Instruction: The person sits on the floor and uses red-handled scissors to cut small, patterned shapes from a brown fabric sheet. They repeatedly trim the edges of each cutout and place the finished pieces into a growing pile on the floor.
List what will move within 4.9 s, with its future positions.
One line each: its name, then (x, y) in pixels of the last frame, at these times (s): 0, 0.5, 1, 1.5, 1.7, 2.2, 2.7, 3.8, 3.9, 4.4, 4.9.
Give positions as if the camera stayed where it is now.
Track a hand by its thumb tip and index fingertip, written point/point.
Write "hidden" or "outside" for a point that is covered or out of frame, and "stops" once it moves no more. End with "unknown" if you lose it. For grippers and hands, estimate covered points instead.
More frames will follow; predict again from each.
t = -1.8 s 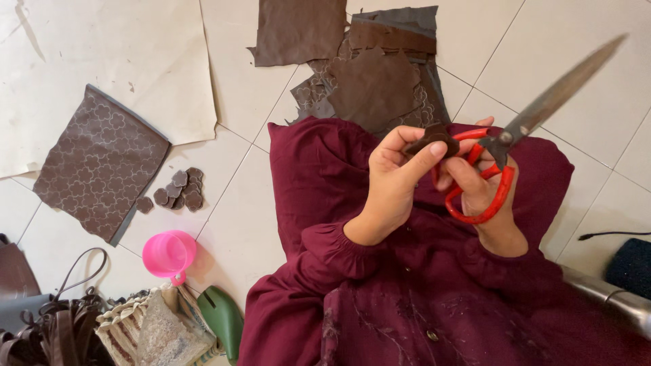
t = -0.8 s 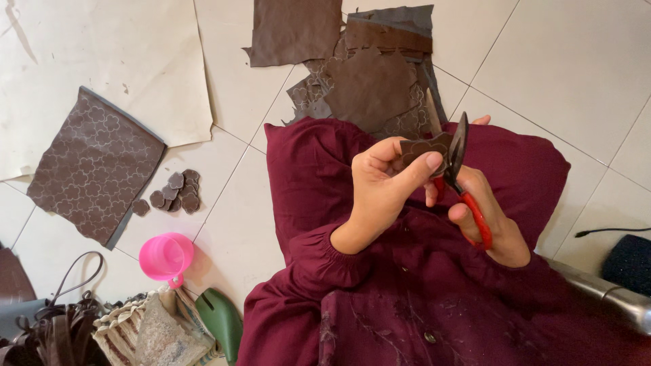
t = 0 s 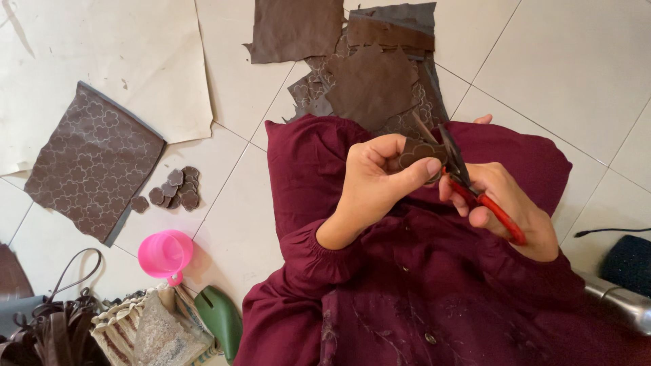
red-handled scissors: (463, 183) (466, 175) (466, 176) (458, 180) (457, 177) (465, 170) (460, 177) (465, 181) (465, 178) (459, 179) (447, 170)
small brown flower cutout: (421, 154) (421, 145) (419, 144) (419, 138) (420, 138) (416, 142) (423, 147) (416, 153) (418, 149) (419, 141) (413, 136)
left hand: (432, 162)/(430, 159) (429, 153)/(428, 151) (432, 155)/(421, 155) (428, 148)/(420, 147) (428, 148)/(422, 146) (424, 153)/(422, 148) (434, 156)/(424, 165) (426, 161)/(418, 160) (430, 158)/(419, 159) (426, 145)/(409, 151) (423, 137)/(412, 145)
right hand: (488, 219)/(452, 199) (485, 211)/(464, 199) (488, 215)/(464, 200) (485, 210)/(448, 204) (483, 207)/(450, 206) (473, 215)/(442, 170) (476, 213)/(437, 184) (488, 219)/(465, 200) (489, 217)/(464, 200) (482, 210)/(449, 199) (469, 198)/(438, 199)

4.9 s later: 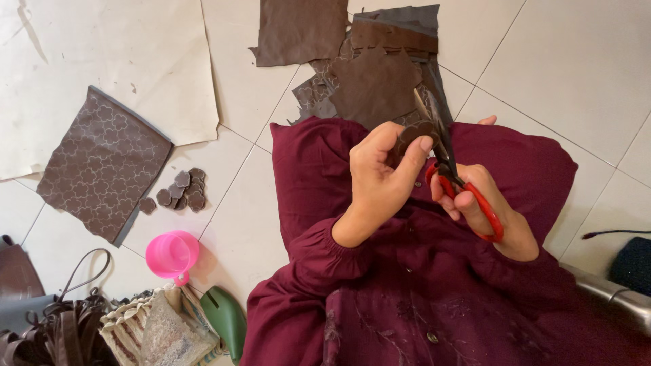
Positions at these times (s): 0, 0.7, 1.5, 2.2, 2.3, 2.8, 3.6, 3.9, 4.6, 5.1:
red-handled scissors: (451, 171) (459, 112) (461, 114) (451, 112) (449, 114) (460, 120) (434, 171) stops
small brown flower cutout: (417, 137) (413, 125) (372, 107) (355, 100) (360, 105) (416, 126) (406, 139) (408, 146) stops
left hand: (427, 138)/(416, 146) (417, 129)/(413, 122) (364, 112)/(365, 104) (347, 113)/(346, 93) (354, 117)/(353, 97) (410, 141)/(402, 120) (411, 149)/(406, 128) (414, 154)/(411, 138) (414, 150)/(411, 136) (411, 149)/(409, 135)
right hand: (473, 199)/(442, 200) (432, 135)/(431, 131) (440, 115)/(437, 124) (431, 116)/(430, 123) (429, 119)/(426, 125) (428, 142)/(425, 139) (430, 206)/(410, 171) (431, 209)/(409, 173) (446, 202)/(406, 185) (445, 196)/(412, 192)

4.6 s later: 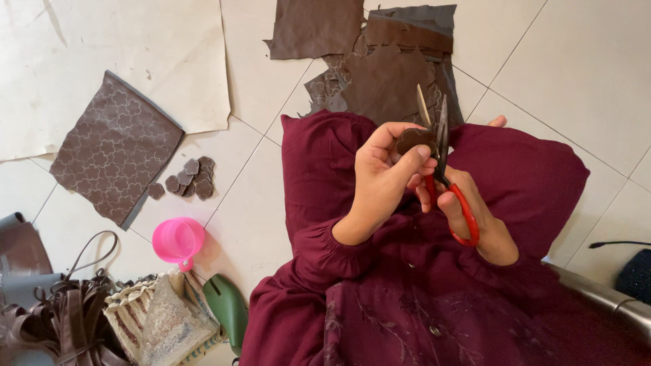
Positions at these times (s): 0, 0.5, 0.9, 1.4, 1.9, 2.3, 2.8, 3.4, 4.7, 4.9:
red-handled scissors: (440, 174) (439, 173) (439, 169) (467, 140) (522, 132) (504, 127) (487, 136) (481, 49) (476, 62) (486, 67)
small brown flower cutout: (415, 142) (414, 141) (414, 137) (311, 104) hidden hidden hidden hidden hidden hidden
brown flower-patterned fabric sheet: (388, 83) (388, 83) (388, 83) (388, 83) (388, 83) (388, 83) (389, 80) (424, 16) (413, 18) (432, 20)
left hand: (423, 147)/(421, 133) (421, 146)/(419, 132) (419, 142)/(417, 129) (312, 110)/(310, 93) (168, 172)/(144, 190) (356, 68)/(343, 46) (392, 119)/(381, 97) (402, 63)/(397, 57) (400, 71)/(409, 71) (418, 96)/(423, 92)
right hand: (453, 200)/(413, 182) (453, 193)/(419, 190) (451, 187)/(420, 193) (480, 152)/(440, 160) (536, 132)/(490, 153) (509, 128)/(478, 144) (479, 133)/(460, 149) (460, 57)/(461, 65) (451, 72)/(453, 70) (456, 74)/(468, 70)

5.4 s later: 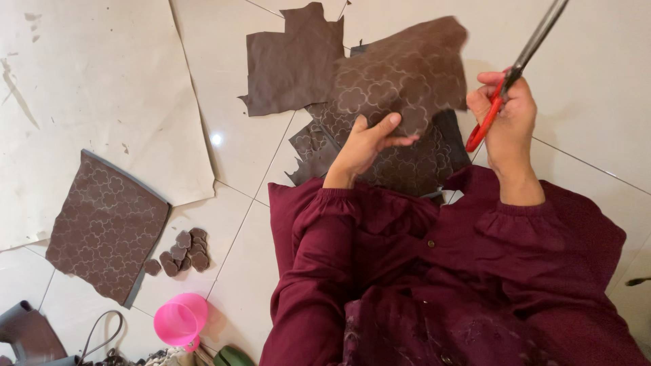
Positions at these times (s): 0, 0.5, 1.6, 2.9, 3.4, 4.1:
red-handled scissors: (506, 85) (428, 131) (426, 126) (425, 130) (435, 124) (415, 134)
brown flower-patterned fabric sheet: (403, 77) (344, 60) (356, 64) (360, 66) (389, 71) (349, 72)
left hand: (394, 115)/(398, 111) (373, 102)/(385, 99) (390, 113)/(395, 123) (390, 115)/(392, 115) (369, 117)/(381, 108) (384, 102)/(382, 92)
right hand: (470, 95)/(481, 82) (415, 141)/(417, 143) (422, 139)/(423, 157) (428, 140)/(411, 153) (420, 134)/(418, 137) (405, 151)/(403, 145)

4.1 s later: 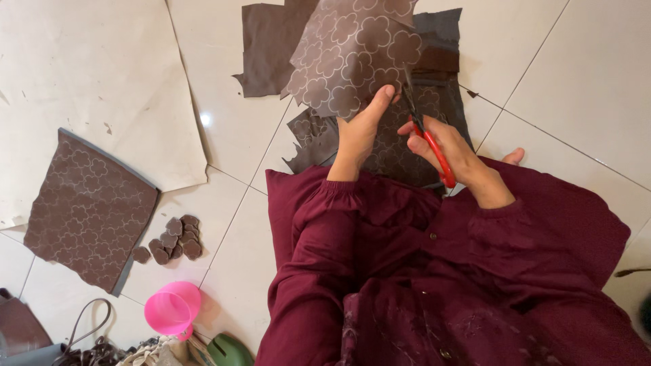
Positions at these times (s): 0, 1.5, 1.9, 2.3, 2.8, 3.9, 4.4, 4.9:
red-handled scissors: (418, 122) (430, 115) (432, 112) (437, 112) (443, 112) (438, 127) (443, 132) (429, 129)
brown flower-patterned fabric sheet: (354, 53) (368, 61) (367, 60) (371, 59) (377, 55) (379, 63) (385, 65) (379, 64)
left hand: (389, 87)/(386, 76) (408, 99)/(407, 95) (406, 99)/(404, 90) (406, 98)/(403, 90) (402, 103)/(400, 90) (395, 106)/(391, 104) (393, 116)/(390, 102) (394, 111)/(389, 108)
right hand: (407, 139)/(405, 133) (425, 130)/(411, 120) (424, 127)/(421, 128) (430, 128)/(433, 135) (436, 129)/(442, 138) (434, 147)/(444, 153) (442, 151)/(454, 159) (430, 147)/(433, 157)

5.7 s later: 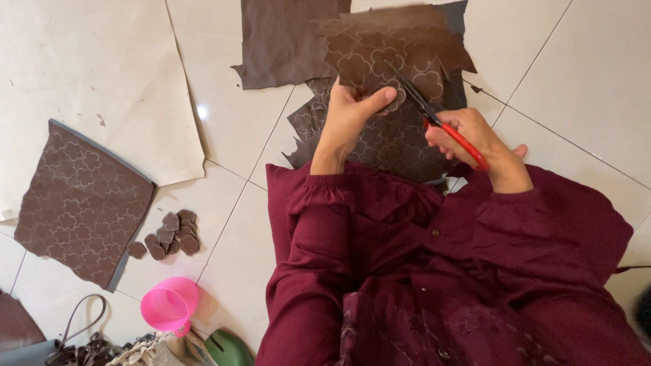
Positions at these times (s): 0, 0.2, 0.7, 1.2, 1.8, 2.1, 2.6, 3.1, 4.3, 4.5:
red-handled scissors: (431, 115) (426, 111) (425, 120) (473, 85) (456, 91) (451, 98) (435, 115) stops
brown flower-patterned fabric sheet: (395, 53) (393, 55) (362, 48) (405, 52) (399, 76) (336, 37) (371, 46) (360, 45) (392, 53) (392, 54)
left hand: (391, 91)/(381, 69) (393, 72)/(372, 68) (345, 63)/(354, 66) (399, 86)/(396, 107) (407, 89)/(414, 83) (356, 69)/(358, 59) (383, 75)/(386, 71) (384, 76)/(386, 72) (403, 89)/(406, 81) (404, 91)/(405, 81)
right hand: (427, 134)/(435, 143) (414, 128)/(429, 140) (422, 143)/(425, 140) (441, 104)/(443, 97) (427, 108)/(434, 107) (437, 110)/(442, 118) (421, 133)/(425, 126) (420, 136)/(446, 133) (445, 130)/(429, 137) (446, 131)/(431, 140)

